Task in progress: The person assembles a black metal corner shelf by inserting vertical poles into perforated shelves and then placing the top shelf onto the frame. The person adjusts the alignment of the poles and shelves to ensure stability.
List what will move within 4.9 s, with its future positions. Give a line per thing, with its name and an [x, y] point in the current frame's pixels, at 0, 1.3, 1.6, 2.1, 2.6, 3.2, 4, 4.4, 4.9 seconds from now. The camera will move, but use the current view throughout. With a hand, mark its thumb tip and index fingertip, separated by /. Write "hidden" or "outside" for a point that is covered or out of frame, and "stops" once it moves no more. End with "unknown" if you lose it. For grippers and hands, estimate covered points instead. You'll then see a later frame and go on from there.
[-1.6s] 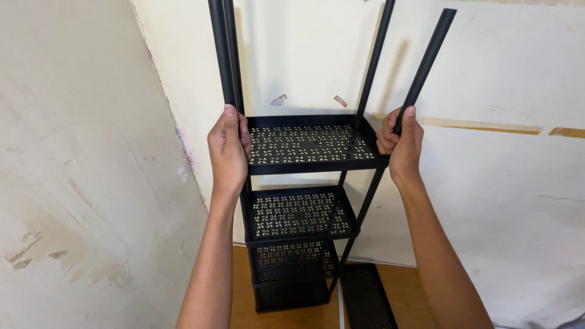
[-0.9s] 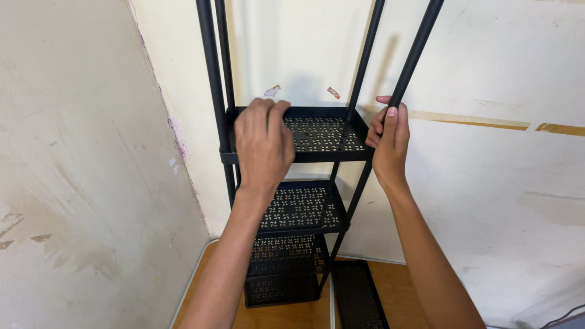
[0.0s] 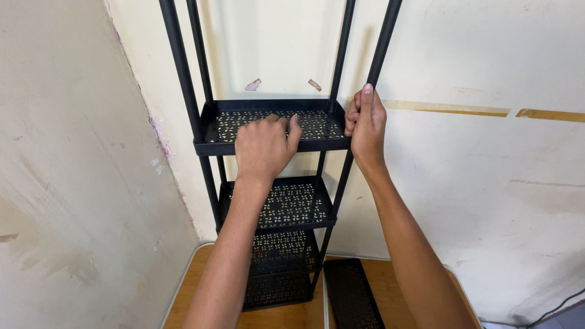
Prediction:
black tiered shelf frame with poles: [279, 187] [271, 182] stops
left hand: [295, 117]/[281, 136] [206, 96]/[198, 68] [203, 99]/[205, 77] [204, 98]/[198, 71] [202, 108]/[194, 81] [208, 74]/[210, 91] [207, 71]/[216, 97] [209, 72]/[215, 104] [208, 65]/[216, 102]
right hand: [373, 84]/[357, 107] [289, 110]/[300, 119] [289, 109]/[302, 123] [275, 128]/[295, 124] [272, 144]/[290, 124] [274, 145]/[290, 124] [274, 149]/[292, 127] stops

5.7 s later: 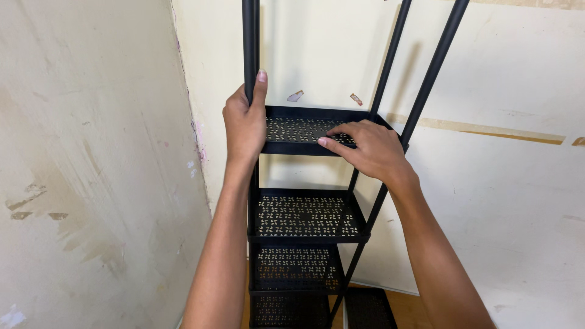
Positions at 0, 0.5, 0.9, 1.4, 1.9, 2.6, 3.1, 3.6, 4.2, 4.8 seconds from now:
black tiered shelf frame with poles: [307, 197] [308, 198] [308, 199] [312, 202] [313, 203] [316, 204] [312, 206] [315, 204] [317, 206] [323, 209]
left hand: [264, 72]/[262, 110] [261, 76]/[259, 99] [261, 65]/[258, 101] [260, 86]/[240, 62] [321, 122]/[313, 112] [280, 104]/[264, 77] [254, 76]/[257, 116] [260, 82]/[268, 107] [249, 87]/[258, 127] [246, 92]/[258, 131]
right hand: [318, 144]/[334, 138] [316, 153]/[333, 136] [315, 156]/[334, 136] [392, 110]/[398, 99] [427, 95]/[412, 119] [437, 97]/[422, 126] [433, 99]/[417, 127] [434, 100]/[414, 124] [435, 109]/[416, 133] [431, 109]/[414, 132]

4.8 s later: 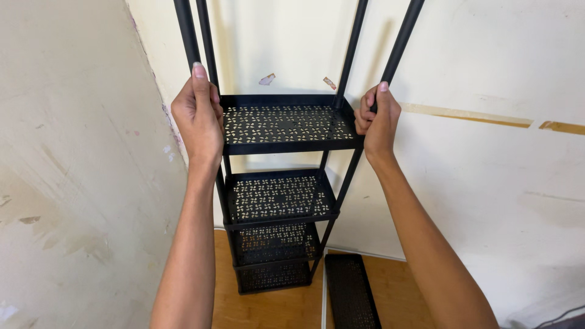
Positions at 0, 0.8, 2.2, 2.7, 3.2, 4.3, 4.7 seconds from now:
black tiered shelf frame with poles: [281, 181] [283, 181] [271, 175] [272, 175] [276, 174] [280, 183] [267, 191]
left hand: [195, 69]/[214, 107] [193, 73]/[209, 114] [220, 45]/[213, 70] [221, 52]/[210, 76] [220, 47]/[226, 58] [217, 68]/[229, 103] [184, 73]/[206, 107]
right hand: [387, 82]/[373, 105] [403, 73]/[383, 110] [341, 52]/[347, 75] [342, 57]/[348, 75] [433, 31]/[394, 18] [412, 67]/[383, 91] [392, 58]/[372, 91]

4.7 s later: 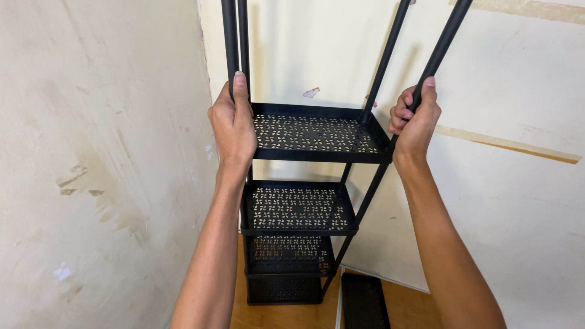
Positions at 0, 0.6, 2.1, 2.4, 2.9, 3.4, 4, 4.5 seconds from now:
black tiered shelf frame with poles: [298, 192] [285, 199] [291, 191] [292, 190] [296, 189] [302, 185] [306, 190] [303, 177]
left hand: [239, 76]/[252, 108] [213, 81]/[224, 120] [225, 86]/[239, 120] [228, 86]/[243, 121] [235, 85]/[246, 118] [245, 76]/[257, 102] [235, 66]/[244, 112] [237, 79]/[248, 102]
right hand: [436, 76]/[413, 106] [407, 65]/[392, 103] [391, 88]/[376, 103] [394, 90]/[379, 103] [408, 90]/[389, 103] [415, 94]/[397, 107] [416, 87]/[400, 117] [416, 85]/[399, 111]

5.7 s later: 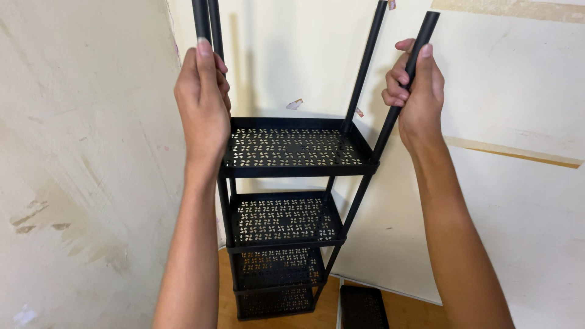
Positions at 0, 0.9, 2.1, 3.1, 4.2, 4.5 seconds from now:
black tiered shelf frame with poles: [286, 203] [284, 209] [287, 205] [288, 207] [281, 209] [280, 215]
left hand: [199, 44]/[223, 77] [195, 83]/[217, 120] [214, 65]/[223, 87] [206, 68]/[225, 89] [231, 115]/[233, 137] [232, 120]/[239, 152]
right hand: [432, 45]/[397, 52] [418, 84]/[389, 108] [414, 76]/[395, 75] [410, 77]/[383, 84] [397, 119]/[380, 136] [404, 119]/[385, 141]

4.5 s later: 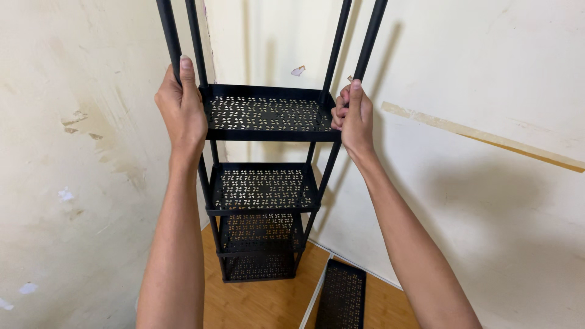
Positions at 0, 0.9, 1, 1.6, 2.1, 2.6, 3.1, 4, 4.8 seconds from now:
black perforated shelf tray: [342, 297] [342, 297] [342, 297] [342, 297] [342, 297] [342, 297] [342, 297] [350, 306] [386, 250]
left hand: [183, 58]/[193, 91] [176, 22]/[186, 66] [173, 24]/[184, 67] [198, 67]/[167, 45] [310, 173]/[310, 164] [335, 247]/[343, 233] [331, 270]/[335, 256] [328, 292]/[334, 277] [345, 198]/[346, 184]
right hand: [361, 81]/[345, 103] [370, 58]/[351, 86] [374, 54]/[356, 85] [372, 91]/[366, 75] [407, 194]/[407, 180] [400, 265]/[408, 249] [375, 290]/[385, 277] [371, 310]/[373, 303] [417, 241]/[417, 234]

